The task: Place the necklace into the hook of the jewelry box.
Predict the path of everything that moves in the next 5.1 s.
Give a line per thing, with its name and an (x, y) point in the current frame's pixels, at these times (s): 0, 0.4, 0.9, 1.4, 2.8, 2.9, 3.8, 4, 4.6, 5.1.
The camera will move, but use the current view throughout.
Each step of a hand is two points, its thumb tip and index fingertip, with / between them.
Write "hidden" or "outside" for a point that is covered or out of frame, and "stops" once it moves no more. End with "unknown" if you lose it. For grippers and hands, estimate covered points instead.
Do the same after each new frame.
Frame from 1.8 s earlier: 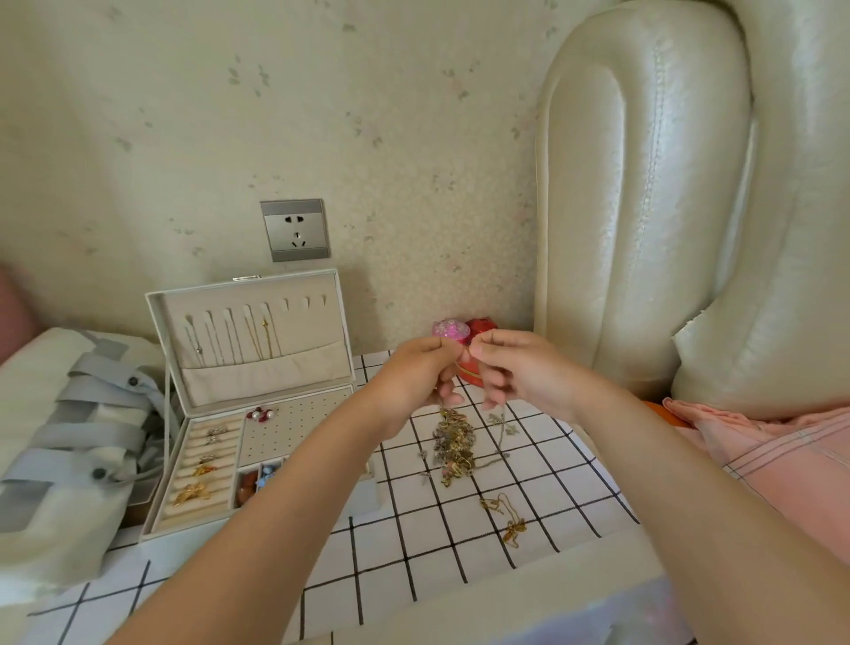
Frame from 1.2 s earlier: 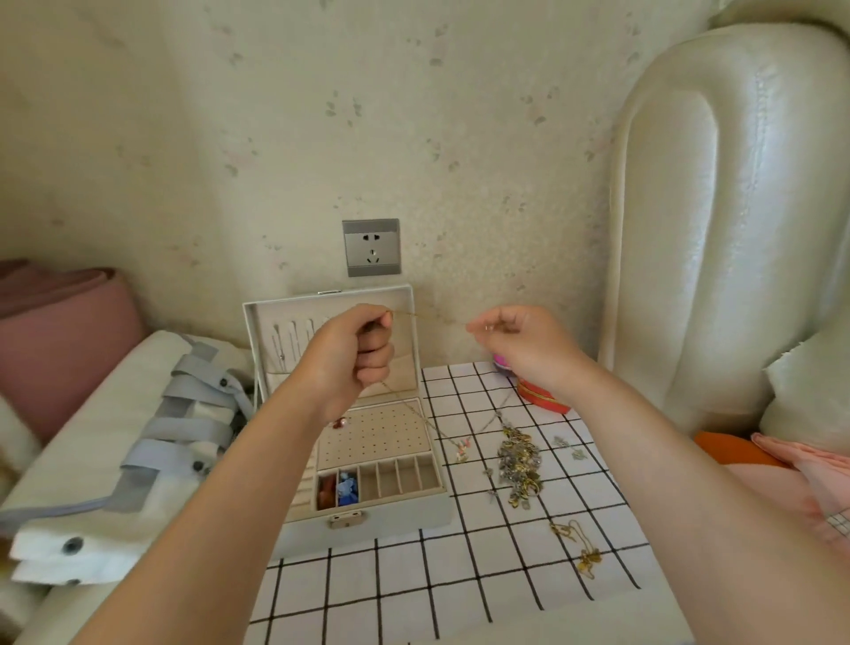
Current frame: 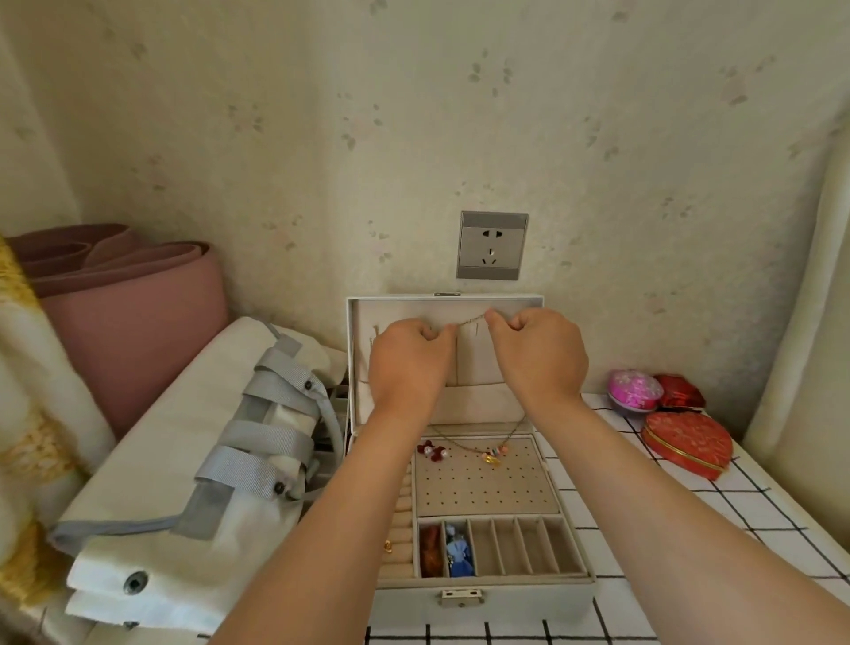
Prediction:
gold necklace with colorful charms: (483, 444) (487, 450) (490, 453) (498, 429) (473, 362) (471, 366) (471, 355) stops
left hand: (449, 320)/(436, 357) (452, 343)/(439, 373) (467, 375)/(479, 389) (488, 403)/(503, 392) (458, 407)/(460, 376) (459, 404)/(457, 378) (468, 403)/(462, 384) (518, 401)/(517, 377) (645, 488)/(651, 468) (641, 497)/(632, 486)
right hand: (498, 310)/(517, 353) (480, 346)/(504, 382) (453, 406)/(445, 412) (491, 377)/(487, 400) (472, 317)/(469, 331) (472, 318)/(469, 335) (501, 396)/(484, 382) (558, 394)/(545, 383) (680, 508)/(661, 491) (668, 509)/(660, 501)

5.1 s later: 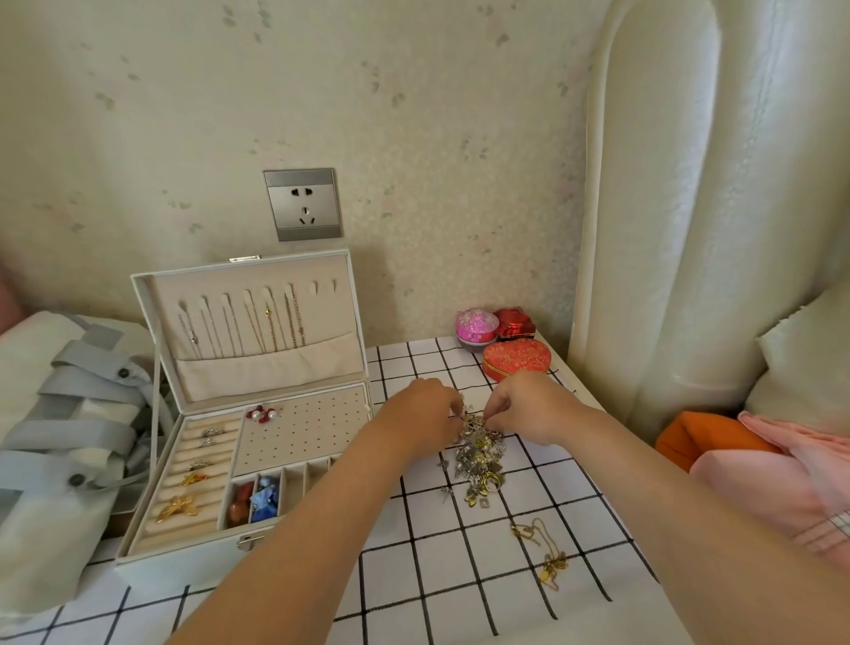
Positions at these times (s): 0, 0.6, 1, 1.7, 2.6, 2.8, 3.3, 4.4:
silver heart-shaped ring: hidden (464, 410) (464, 399) (442, 384) (413, 371) (385, 391) (373, 444) (364, 476)
left hand: (463, 418)/(461, 410) (457, 418)/(454, 416) (446, 408)/(444, 396) (436, 370)/(446, 372) (400, 363)/(418, 365) (371, 386)/(382, 384) (364, 468)/(366, 469) (348, 479)/(362, 443)
right hand: (487, 424)/(483, 418) (472, 413)/(471, 411) (473, 385)/(466, 387) (456, 370)/(441, 368) (425, 370)/(415, 374) (395, 386)/(389, 389) (371, 431)/(369, 442) (356, 452)/(360, 460)

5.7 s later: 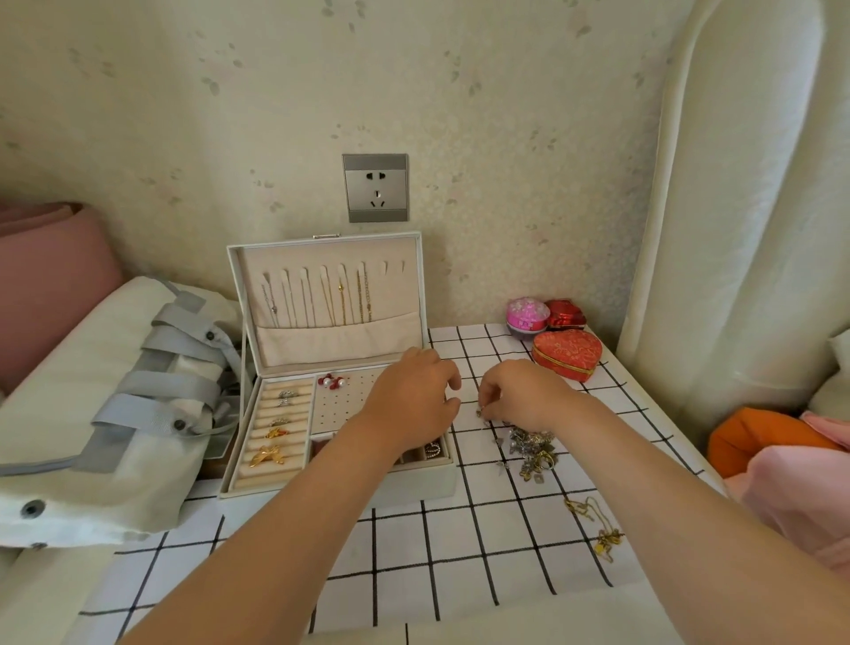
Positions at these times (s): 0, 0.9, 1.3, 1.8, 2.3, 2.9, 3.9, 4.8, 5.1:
gold pendant necklace: (599, 527) (599, 527) (599, 527) (599, 527) (599, 527) (599, 527) (601, 532) (579, 504) (538, 461)
silver heart-shaped ring: (483, 416) (442, 412) (425, 412) (432, 442) stops
left hand: (460, 390)/(461, 376) (440, 420)/(440, 423) (411, 432)/(421, 418) (422, 444)/(424, 437) (423, 423)/(422, 430) (428, 431)/(432, 408) (572, 500)/(575, 499) (532, 399)/(538, 422) (506, 363)/(528, 390)
right hand: (481, 412)/(479, 407) (439, 400)/(435, 401) (420, 393)/(414, 396) (421, 436)/(418, 432) (426, 426)/(421, 428) (435, 432)/(425, 438) (592, 511)/(587, 500) (549, 402)/(547, 428) (528, 352)/(539, 386)

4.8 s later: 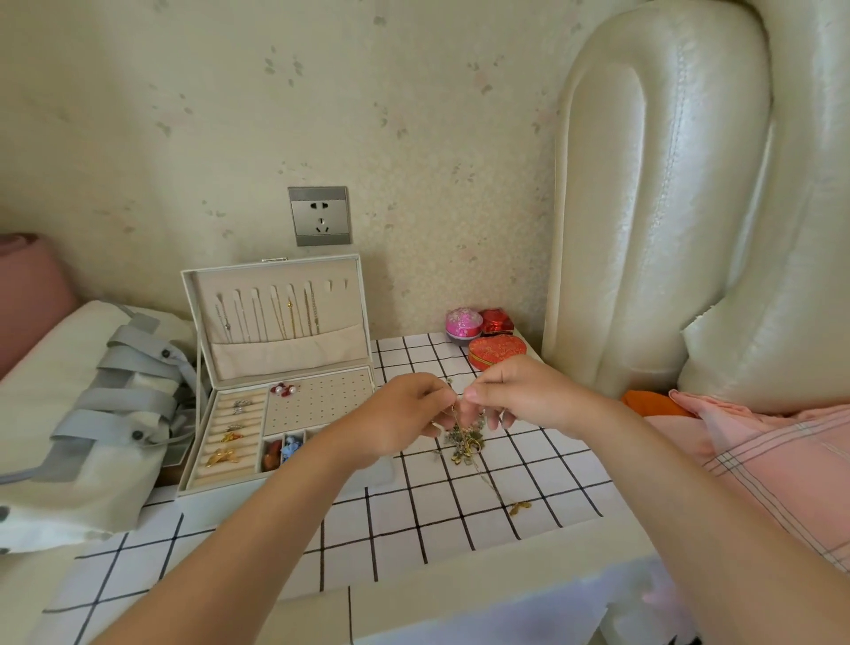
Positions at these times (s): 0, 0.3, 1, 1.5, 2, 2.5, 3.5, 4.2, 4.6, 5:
gold pendant necklace: (489, 472) (451, 438) (363, 415) (322, 360) (313, 339) (326, 305) (329, 319) (327, 305) (320, 305) (318, 299)
left hand: (450, 390)/(456, 409) (426, 360)/(443, 381) (364, 335)/(370, 339) (313, 329)/(315, 337) (277, 315)/(286, 335) (301, 279)/(288, 308) (304, 318)/(328, 318) (344, 335)/(352, 342) (328, 323)/(337, 327) (302, 336)/(314, 325)
right hand: (463, 391)/(462, 412) (443, 351)/(450, 377) (364, 347)/(354, 362) (337, 313)/(329, 337) (311, 307)/(310, 311) (328, 266)/(331, 274) (309, 334)/(309, 347) (334, 313)/(333, 327) (314, 346)/(317, 351) (323, 306)/(320, 315)

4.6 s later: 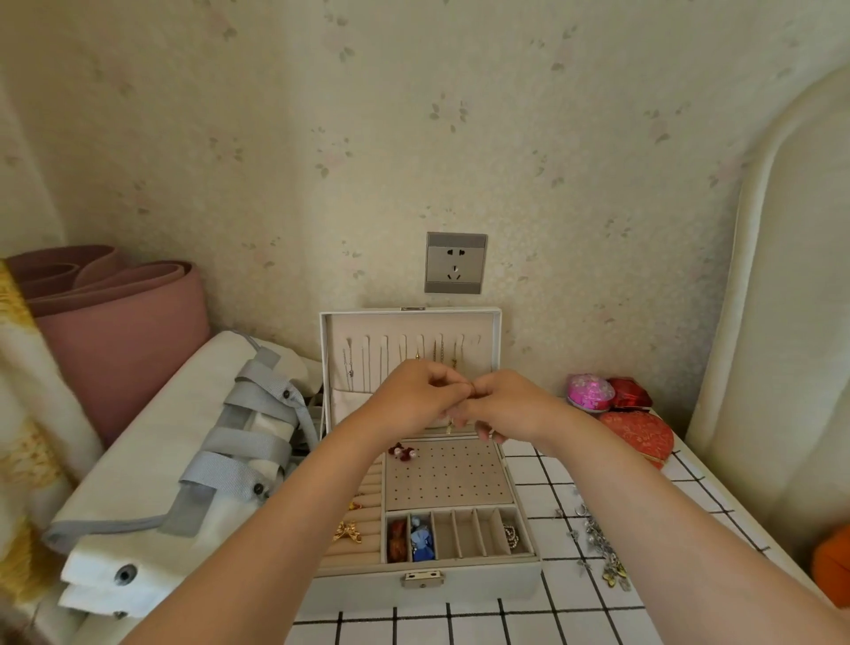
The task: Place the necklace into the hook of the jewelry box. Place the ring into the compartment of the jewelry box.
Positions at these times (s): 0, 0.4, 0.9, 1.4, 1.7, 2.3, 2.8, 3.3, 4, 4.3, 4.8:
small thin ring: hidden hidden hidden hidden hidden hidden (597, 487) (590, 456) (586, 500) (589, 474) (512, 495)
left hand: (469, 388)/(478, 394) (432, 397)/(443, 383) (429, 414)/(431, 385) (444, 407)/(436, 390) (492, 391)/(488, 381) (588, 480)/(597, 471) (588, 497)/(593, 478) (600, 464)/(589, 453) (579, 480)/(575, 472) (577, 474)/(579, 469) (491, 453)/(495, 446)
right hand: (450, 412)/(449, 417) (459, 365)/(455, 376) (454, 368)/(448, 382) (457, 407)/(439, 397) (513, 387)/(503, 377) (616, 492)/(602, 475) (607, 488)/(600, 492) (592, 454)/(588, 456) (593, 509)/(586, 501) (589, 485)/(594, 479) (510, 494)/(509, 485)

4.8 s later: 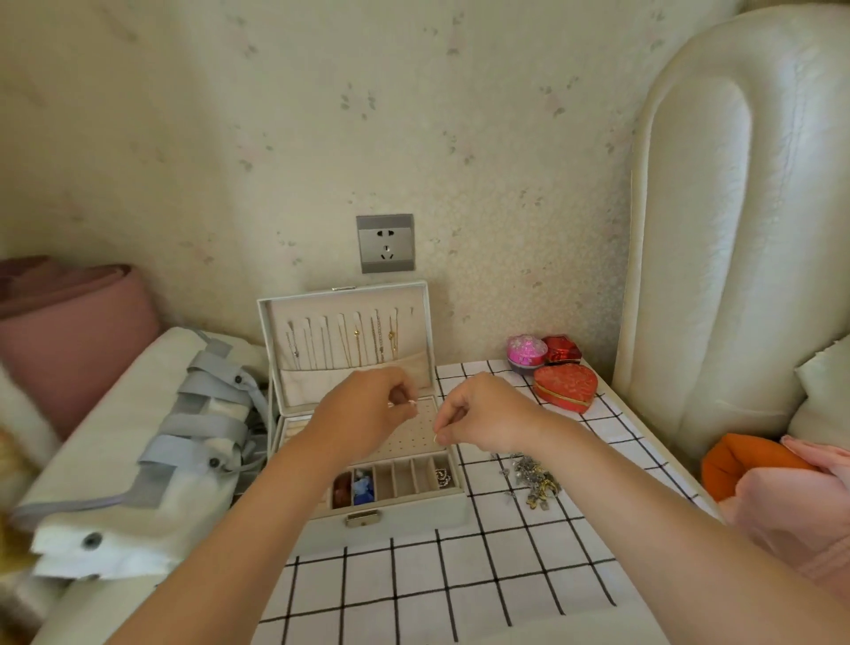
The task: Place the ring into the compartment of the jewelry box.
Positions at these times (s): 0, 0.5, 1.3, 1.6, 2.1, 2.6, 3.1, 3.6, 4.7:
small thin ring: (437, 440) (406, 458) hidden hidden hidden hidden hidden hidden hidden
small silver ring: hidden hidden hidden hidden hidden hidden (502, 470) (495, 441) hidden
left hand: (416, 407)/(420, 400) (398, 459)/(404, 452) (409, 466)/(413, 438) (408, 473)/(412, 440) (447, 432)/(450, 408) (498, 449)/(508, 434) (480, 447)/(497, 431) (498, 451)/(502, 432) (464, 420)/(476, 413)
right hand: (435, 439)/(434, 432) (418, 463)/(416, 473) (425, 466)/(437, 463) (425, 466)/(436, 464) (489, 416)/(486, 422) (522, 457)/(508, 455) (504, 457)/(499, 463) (495, 441)/(492, 442) (493, 457)/(487, 452)

